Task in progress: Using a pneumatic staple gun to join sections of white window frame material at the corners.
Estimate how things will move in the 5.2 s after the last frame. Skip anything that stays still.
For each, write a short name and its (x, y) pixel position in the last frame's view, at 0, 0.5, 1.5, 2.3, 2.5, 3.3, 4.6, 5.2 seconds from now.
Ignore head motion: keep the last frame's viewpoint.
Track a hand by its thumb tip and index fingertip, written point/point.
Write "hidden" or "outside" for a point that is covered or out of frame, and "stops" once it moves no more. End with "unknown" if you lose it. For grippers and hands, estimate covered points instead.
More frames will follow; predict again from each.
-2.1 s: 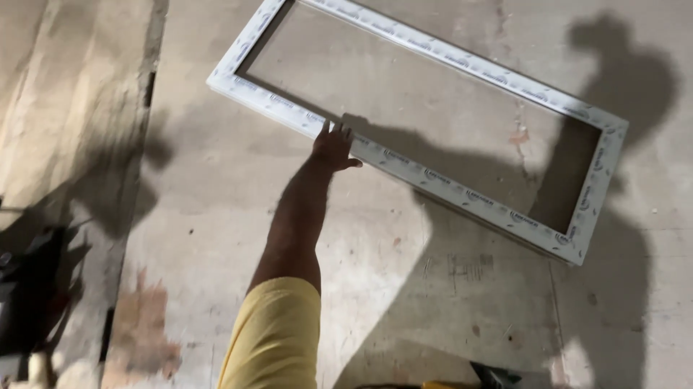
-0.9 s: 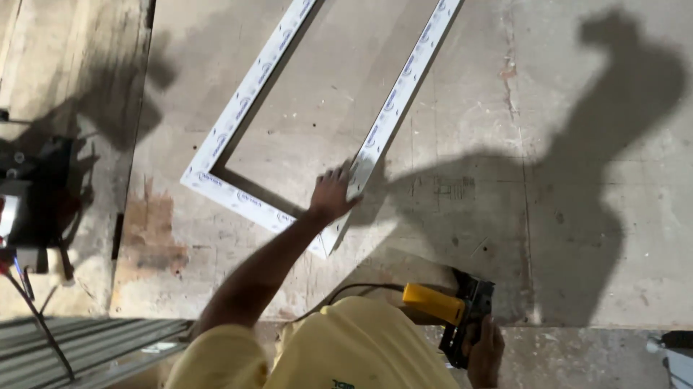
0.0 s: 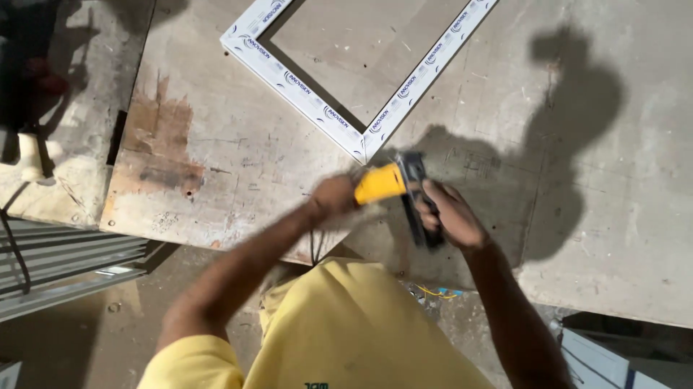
white rectangular window frame: (403, 97) (403, 97) (403, 97) (403, 97) (403, 97) (403, 97) (398, 113) (381, 192)
yellow and black corded power tool: (401, 189) (368, 137) (366, 144) (366, 140) (372, 165) (372, 165) (401, 245) (394, 249)
left hand: (365, 206)/(363, 177) (331, 147)/(329, 110) (365, 156)/(362, 127) (365, 146)/(358, 118) (371, 189)/(369, 162) (367, 189)/(369, 160) (311, 134)/(308, 99) (383, 207)/(370, 181)
right hand: (427, 184)/(409, 188) (390, 125)/(381, 144) (390, 122)/(383, 143) (390, 123)/(384, 144) (391, 124)/(385, 145) (392, 127)/(386, 148) (428, 245)/(419, 262) (420, 254)/(411, 274)

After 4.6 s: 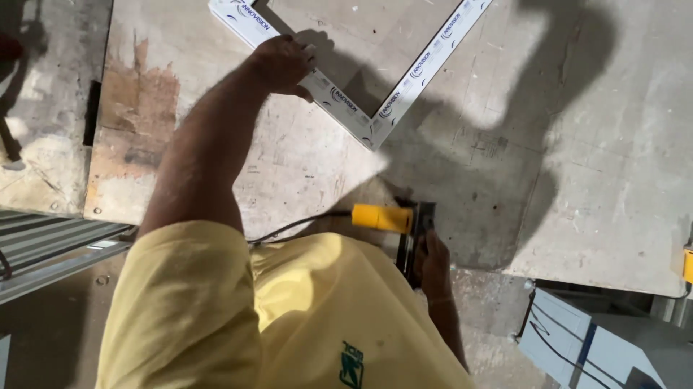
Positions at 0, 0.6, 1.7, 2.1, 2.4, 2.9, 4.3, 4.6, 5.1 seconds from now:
white rectangular window frame: (409, 84) (384, 170) (472, 126) stops
yellow and black corded power tool: (403, 227) (396, 231) (417, 129) (412, 134) (407, 141) (407, 134) (407, 133) (400, 156) (407, 139)
left hand: (310, 101)/(307, 59) (387, 188)/(373, 158) (379, 114)/(392, 92) (401, 138)/(406, 115) (397, 147)/(403, 129) (398, 137)/(406, 119) (402, 138)/(403, 113) (383, 174)/(394, 149) (399, 151)/(405, 123)
right hand: (431, 229)/(421, 245) (423, 238)/(413, 257) (453, 133)/(434, 136) (447, 135)/(427, 143) stops

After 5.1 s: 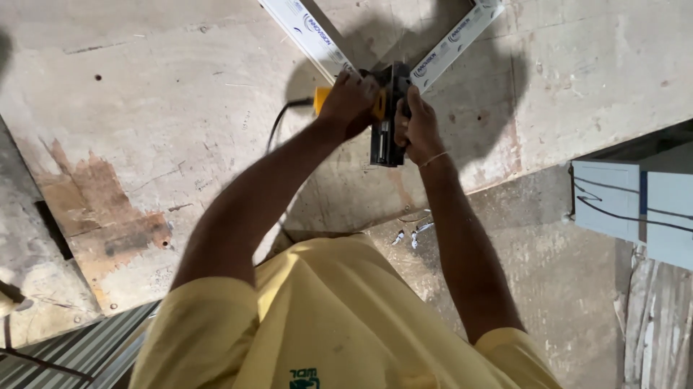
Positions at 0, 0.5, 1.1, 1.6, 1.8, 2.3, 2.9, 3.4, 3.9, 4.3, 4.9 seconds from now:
white rectangular window frame: (444, 54) (444, 54) (394, 67) (327, 79) (189, 97) (35, 75) outside stops
yellow and black corded power tool: (381, 110) (382, 102) (401, 203) (410, 192) (407, 184) (405, 182) (272, 122) (171, 74) (180, 86) (201, 111) (216, 116)
left hand: (380, 124)/(371, 92) (380, 107)/(371, 68) (362, 109)/(353, 118) (257, 127)/(247, 131) (51, 142)/outside (153, 85)/(136, 28) (246, 176)/(209, 135) (140, 120)/(92, 87) (195, 101)/(150, 60) (223, 134)/(194, 105) (233, 145)/(210, 119)
right hand: (415, 87)/(399, 108) (416, 90)/(401, 112) (419, 207)/(417, 212) (429, 185)/(423, 201) (421, 178)/(419, 192) (415, 181)/(413, 180) (288, 127)/(280, 132) (185, 48)/(193, 75) (183, 47)/(200, 77) (183, 52)/(200, 80) (191, 57)/(209, 85)

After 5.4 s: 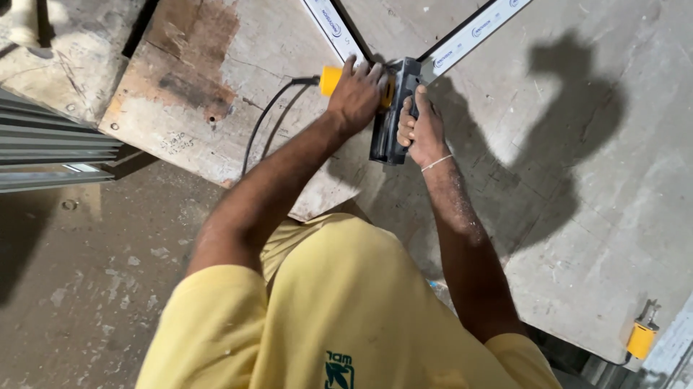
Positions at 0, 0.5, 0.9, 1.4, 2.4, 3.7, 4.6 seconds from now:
white rectangular window frame: (455, 48) (455, 48) (455, 48) (427, 66) (338, 139) (503, 174) (503, 174)
yellow and black corded power tool: (388, 99) (387, 102) (389, 123) (402, 147) (401, 246) (446, 168) (434, 183)
left hand: (377, 98)/(382, 78) (376, 102)/(385, 79) (374, 145)/(378, 120) (375, 110)/(373, 77) (323, 142)/(327, 101) (406, 150)/(433, 126) (416, 195)/(429, 183)
right hand: (421, 86)/(406, 106) (421, 87)/(406, 107) (422, 87)/(407, 107) (433, 156)/(418, 172) (429, 256)/(415, 269) (480, 180)/(459, 181) (475, 180)/(453, 185)

